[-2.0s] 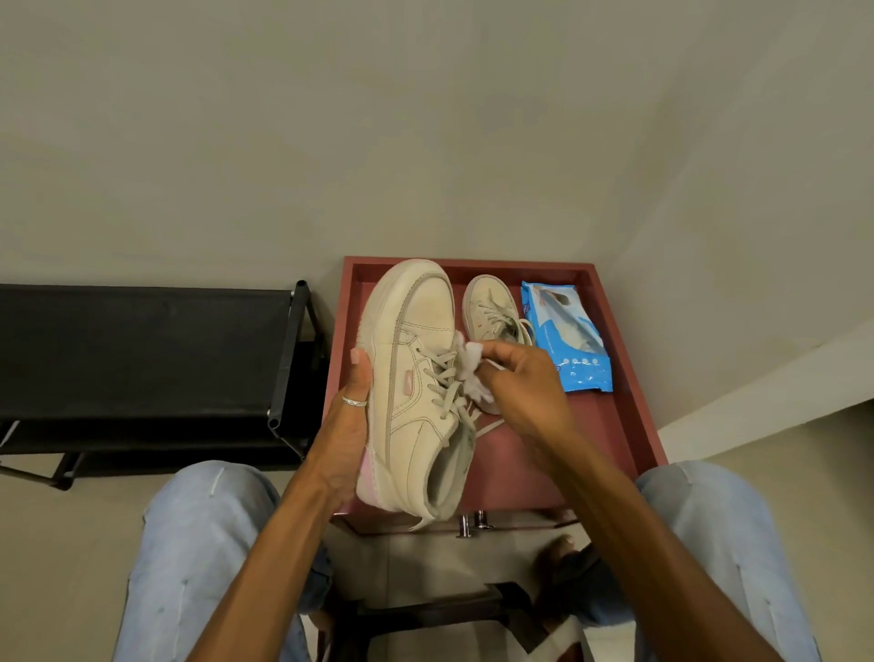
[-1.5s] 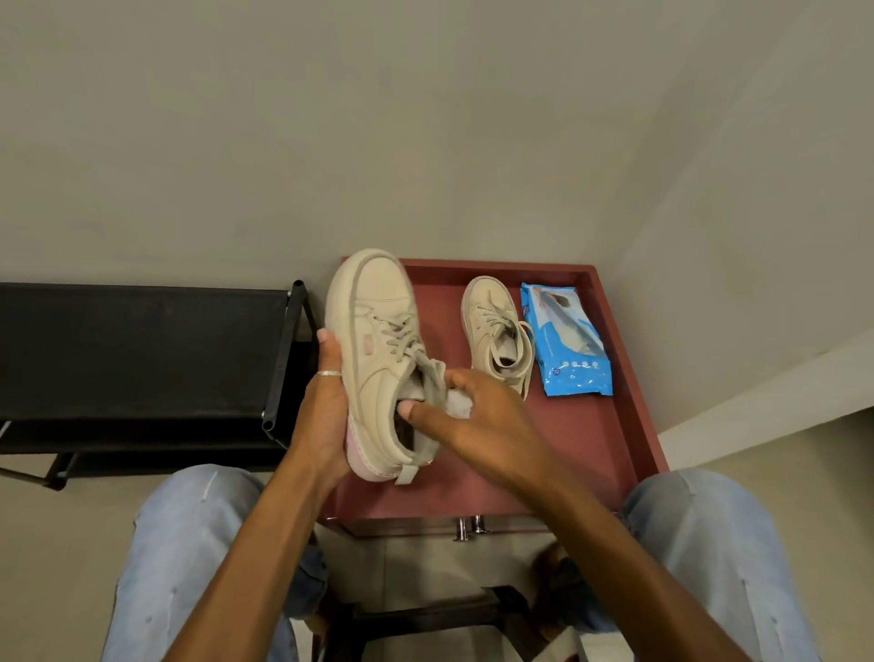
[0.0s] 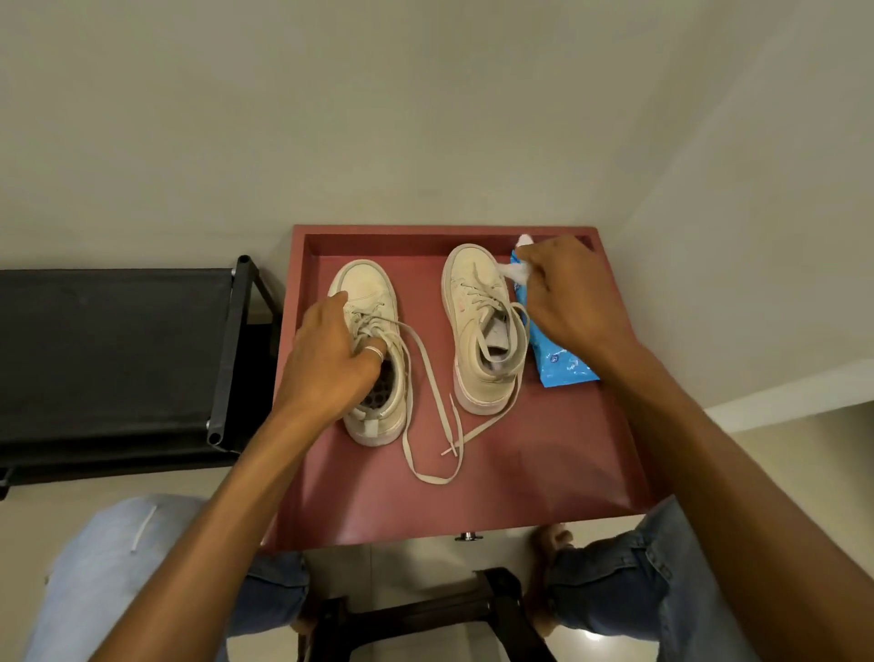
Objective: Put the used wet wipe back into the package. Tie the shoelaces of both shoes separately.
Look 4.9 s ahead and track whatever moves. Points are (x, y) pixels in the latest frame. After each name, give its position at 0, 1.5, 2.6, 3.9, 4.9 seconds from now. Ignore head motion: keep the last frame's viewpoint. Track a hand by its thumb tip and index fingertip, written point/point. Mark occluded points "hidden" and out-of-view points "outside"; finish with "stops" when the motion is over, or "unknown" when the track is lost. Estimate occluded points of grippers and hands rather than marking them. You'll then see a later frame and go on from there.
left hand: (377, 340)/(344, 290) (372, 315)/(339, 295) (361, 320)/(361, 304) (333, 139)/(331, 103) (335, 115)/(353, 106)
right hand: (537, 267)/(525, 275) (541, 264)/(529, 245) (390, 333)/(403, 334) (373, 44)/(343, 37) (327, 143)/(357, 137)

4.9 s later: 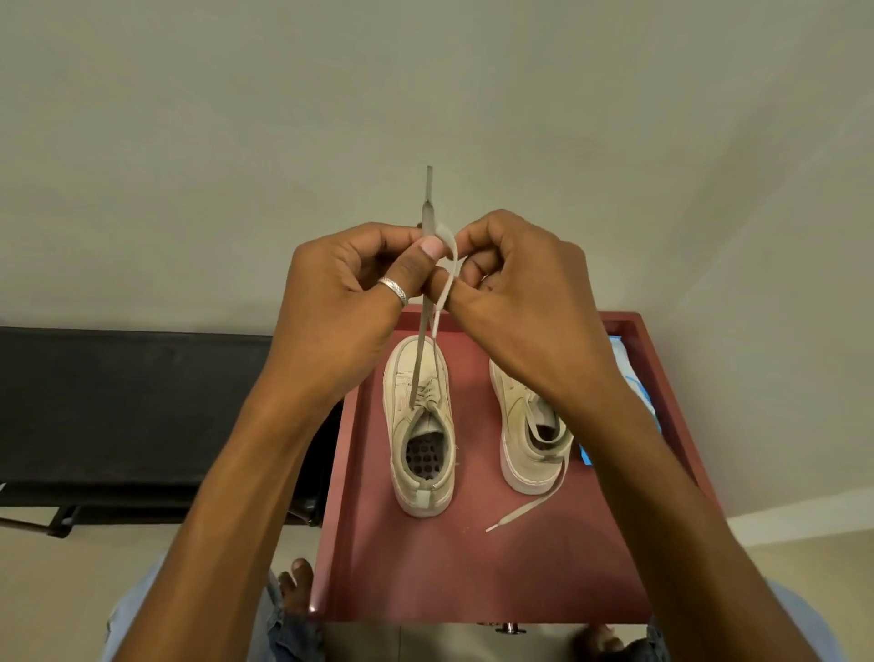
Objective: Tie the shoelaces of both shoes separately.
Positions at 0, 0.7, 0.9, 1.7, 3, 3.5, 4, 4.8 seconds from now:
left hand: (434, 245)/(447, 238) (399, 241)/(437, 237) (398, 244)/(438, 239) (447, 310)/(470, 295) (351, 295)/(345, 280) (217, 385)/(226, 377) (241, 389)/(227, 365) (403, 403)/(388, 427)
right hand: (424, 264)/(446, 258) (443, 243)/(429, 241) (447, 235)/(425, 267) (459, 261)/(454, 296) (513, 273)/(500, 272) (599, 351)/(595, 347) (599, 349)/(589, 347) (449, 404)/(475, 432)

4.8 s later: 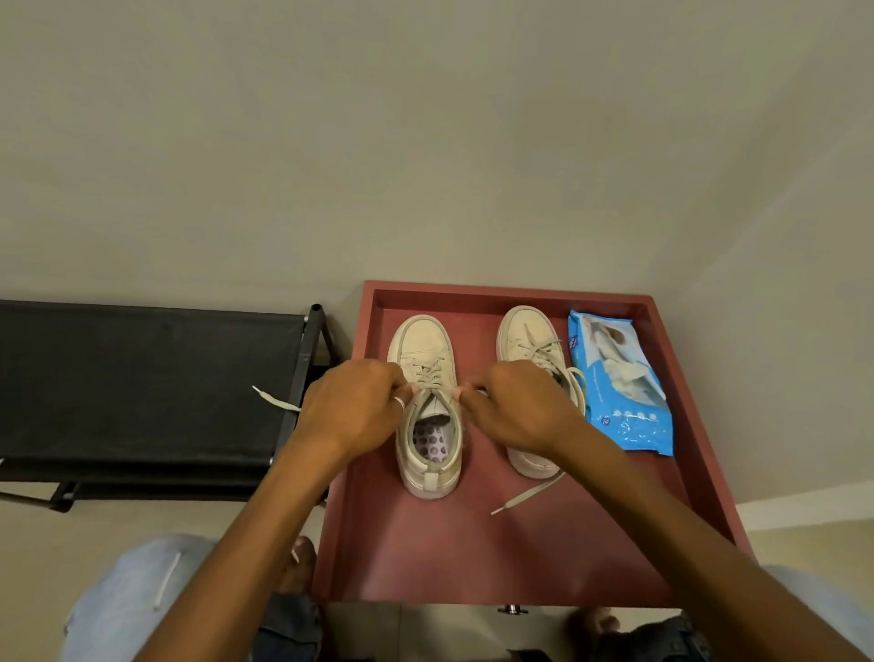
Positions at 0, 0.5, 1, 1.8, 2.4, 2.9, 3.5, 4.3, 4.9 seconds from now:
left hand: (409, 384)/(393, 409) (428, 340)/(443, 337) (437, 361)/(426, 339) (436, 374)/(437, 355) (447, 390)/(447, 382) (424, 390)/(437, 379) (427, 355)/(419, 356) (382, 363)/(380, 382) (375, 373)/(367, 401)
right hand: (457, 386)/(484, 416) (446, 350)/(431, 346) (447, 354)/(445, 339) (435, 361)/(426, 365) (446, 350)/(439, 364) (446, 346)/(433, 362) (424, 366)/(427, 361) (503, 371)/(502, 381) (505, 374)/(505, 382)

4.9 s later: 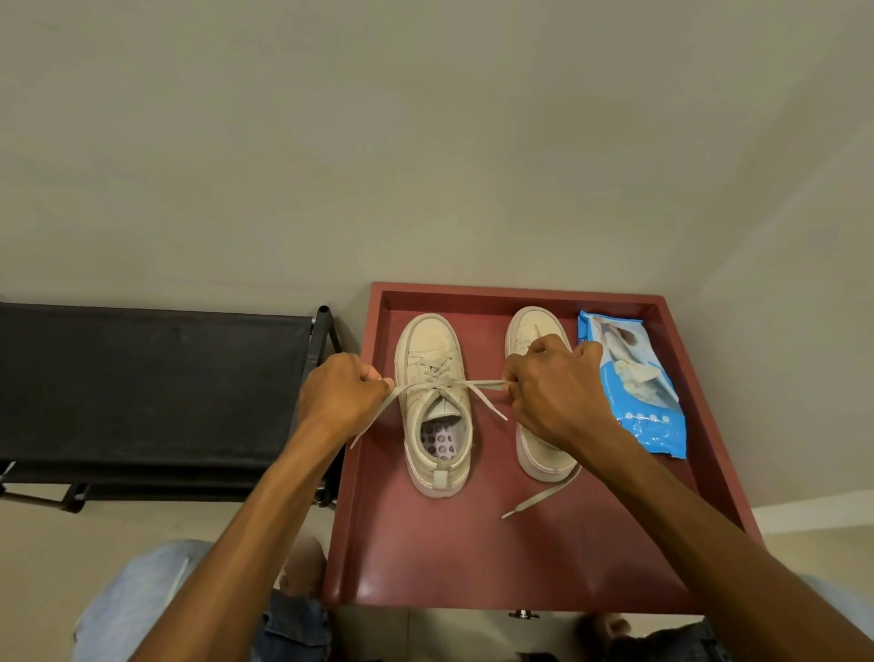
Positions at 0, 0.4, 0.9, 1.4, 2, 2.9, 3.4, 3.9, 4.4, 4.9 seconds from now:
cream lace-up sneaker: (539, 441) (539, 441) (539, 441) (539, 441) (539, 441) (558, 425) (576, 437) stops
left hand: (384, 376)/(375, 404) (394, 364)/(402, 338) (411, 388)/(427, 384) (399, 402)/(417, 385) (544, 397)/(548, 372) (538, 453)/(543, 421) (593, 301)/(607, 288) (625, 286)/(643, 263) (597, 266)/(601, 242) (460, 383)/(452, 383)
right hand: (515, 377)/(515, 385) (482, 349)/(483, 323) (486, 387)/(479, 393) (492, 406)/(470, 378) (599, 374)/(587, 356) (576, 432)/(607, 439) (664, 255)/(636, 256) (685, 209)/(664, 185) (621, 304)/(612, 317) (644, 270)/(627, 282)

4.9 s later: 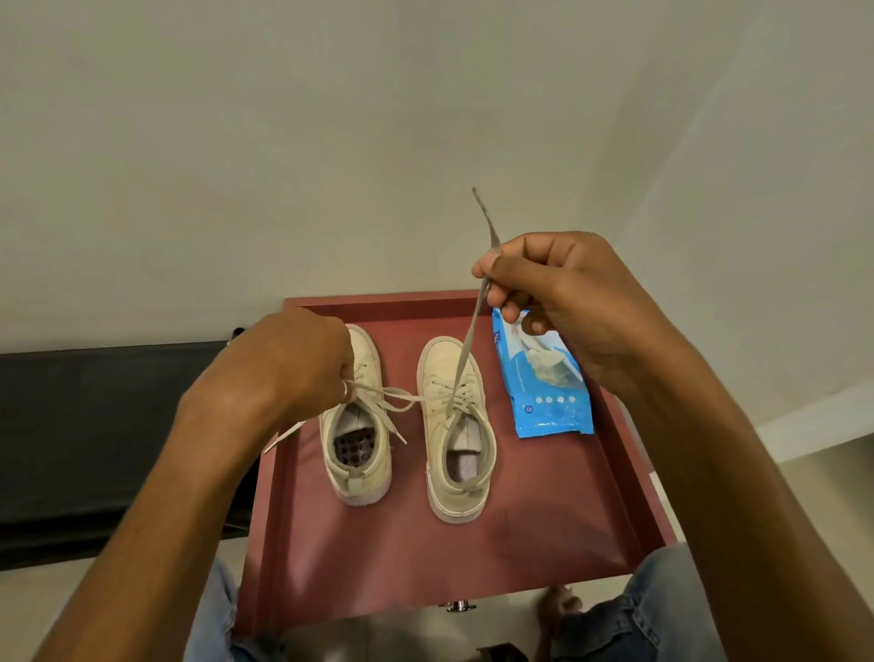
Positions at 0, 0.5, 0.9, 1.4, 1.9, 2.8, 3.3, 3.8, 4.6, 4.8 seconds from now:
left hand: (353, 389)/(347, 390) (455, 307)/(473, 348) (471, 333)/(467, 313) (469, 308)/(469, 357) (446, 321)/(450, 332) (299, 407)/(290, 435) (407, 397)/(424, 370) (410, 418)/(407, 440) (450, 354)/(464, 352) (458, 360)/(468, 349)
right hand: (491, 264)/(479, 277) (448, 273)/(442, 289) (471, 275)/(466, 303) (472, 278)/(474, 277) (445, 315)/(434, 299) (595, 342)/(591, 343) (496, 387)/(478, 367) (494, 391)/(495, 412) (473, 349)/(461, 348) (471, 354)/(461, 344)

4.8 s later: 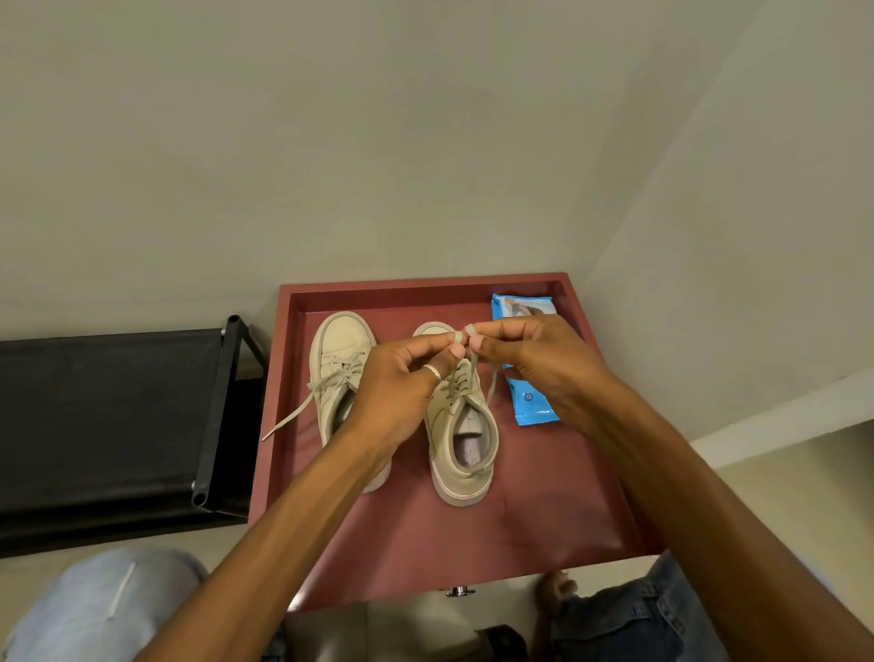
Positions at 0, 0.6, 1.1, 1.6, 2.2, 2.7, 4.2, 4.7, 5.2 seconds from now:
cream lace-up sneaker: (340, 388) (340, 388) (340, 388) (340, 388) (340, 388) (340, 388) (340, 388) (344, 428) (329, 421)
cream lace-up sneaker: (459, 412) (459, 412) (459, 412) (459, 412) (459, 412) (459, 412) (459, 412) (448, 417) (445, 375)
left hand: (460, 347)/(470, 335) (464, 357)/(461, 345) (471, 362)/(459, 355) (470, 370)/(460, 389) (456, 366)/(452, 365) (457, 366)/(454, 363) (379, 358)/(372, 333) (341, 424)/(344, 396) (305, 397)/(315, 366)
right hand: (473, 340)/(463, 330) (474, 359)/(473, 349) (475, 354)/(464, 361) (475, 358)/(466, 375) (473, 366)/(460, 362) (462, 363)/(464, 357) (497, 361)/(496, 348) (464, 417)/(468, 415) (376, 415)/(390, 415)

